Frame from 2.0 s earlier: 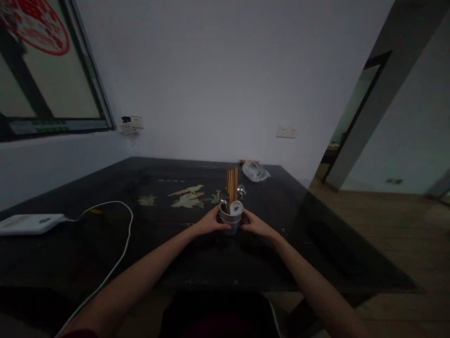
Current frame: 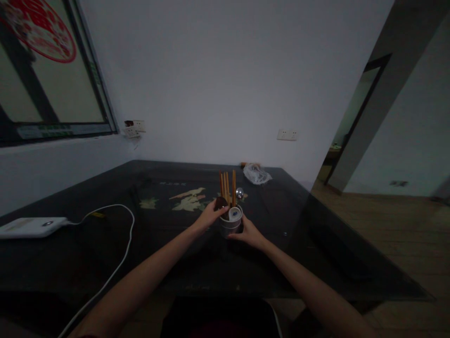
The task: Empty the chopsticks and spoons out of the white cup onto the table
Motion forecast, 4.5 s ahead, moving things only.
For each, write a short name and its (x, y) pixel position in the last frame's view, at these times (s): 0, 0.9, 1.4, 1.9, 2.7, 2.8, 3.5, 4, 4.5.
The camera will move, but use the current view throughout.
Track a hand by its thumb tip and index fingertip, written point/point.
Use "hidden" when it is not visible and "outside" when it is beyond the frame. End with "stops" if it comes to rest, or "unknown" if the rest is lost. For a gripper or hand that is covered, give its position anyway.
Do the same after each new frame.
bunch of chopsticks with metal spoon: (224, 197) (222, 194) (207, 179) (179, 181) (177, 203) (177, 204) (176, 205) stops
left hand: (230, 208)/(229, 204) (225, 202)/(225, 198) (213, 182)/(216, 189) (183, 186)/(184, 189) (178, 209)/(179, 205) (177, 209)/(179, 202) (181, 209)/(180, 204) (183, 205)/(181, 204) (181, 205)/(182, 203)

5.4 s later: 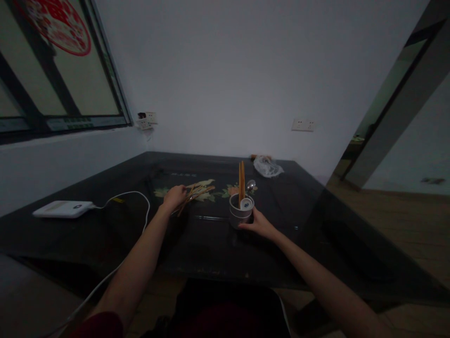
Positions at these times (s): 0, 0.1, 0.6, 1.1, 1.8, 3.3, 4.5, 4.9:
bunch of chopsticks with white and metal spoons: (243, 188) (243, 188) (243, 188) (243, 188) (243, 190) (239, 189) (226, 170) (184, 170)
left hand: (185, 191)/(186, 190) (190, 189)/(192, 188) (221, 193)/(224, 191) (249, 205)/(250, 194) (248, 204)/(251, 196) (245, 205)/(246, 206) (229, 165)/(232, 170) (189, 164)/(189, 167)

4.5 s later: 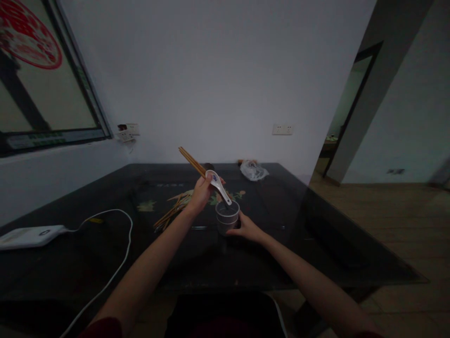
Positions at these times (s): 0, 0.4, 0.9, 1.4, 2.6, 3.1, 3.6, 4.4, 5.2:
white cup: (228, 219) (228, 217) (228, 218) (229, 217) (228, 217) (229, 217) (229, 217) (228, 217) (202, 189)
bunch of chopsticks with white and metal spoons: (209, 178) (167, 181) (148, 194) hidden (164, 205) (164, 207) stops
left hand: (212, 173)/(215, 178) (173, 174)/(172, 178) (156, 193)/(155, 192) unknown
right hand: (226, 235)/(228, 206) (227, 234)/(228, 207) (227, 234)/(228, 208) (227, 233)/(228, 208) (227, 234)/(228, 209) (227, 233)/(228, 209) (227, 233)/(228, 209) (227, 235)/(228, 207) (231, 224)/(230, 207)

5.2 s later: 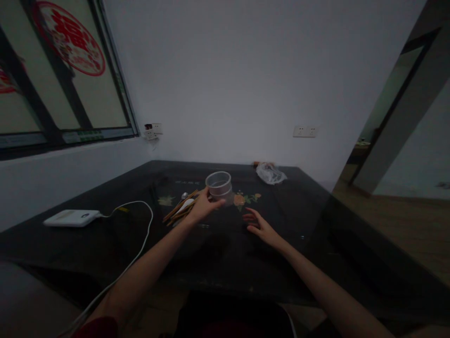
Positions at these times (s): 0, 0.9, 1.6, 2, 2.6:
white cup: (219, 189) (166, 193) stops
left hand: (225, 201)/(219, 187) (174, 197)/(163, 192) (175, 193)/(154, 185) (212, 193)/(214, 191) (242, 228)/(239, 231)
right hand: (247, 226)/(246, 209) (246, 226)/(242, 223) (245, 226)/(242, 224) (248, 223)/(246, 220) (251, 222)/(249, 222)

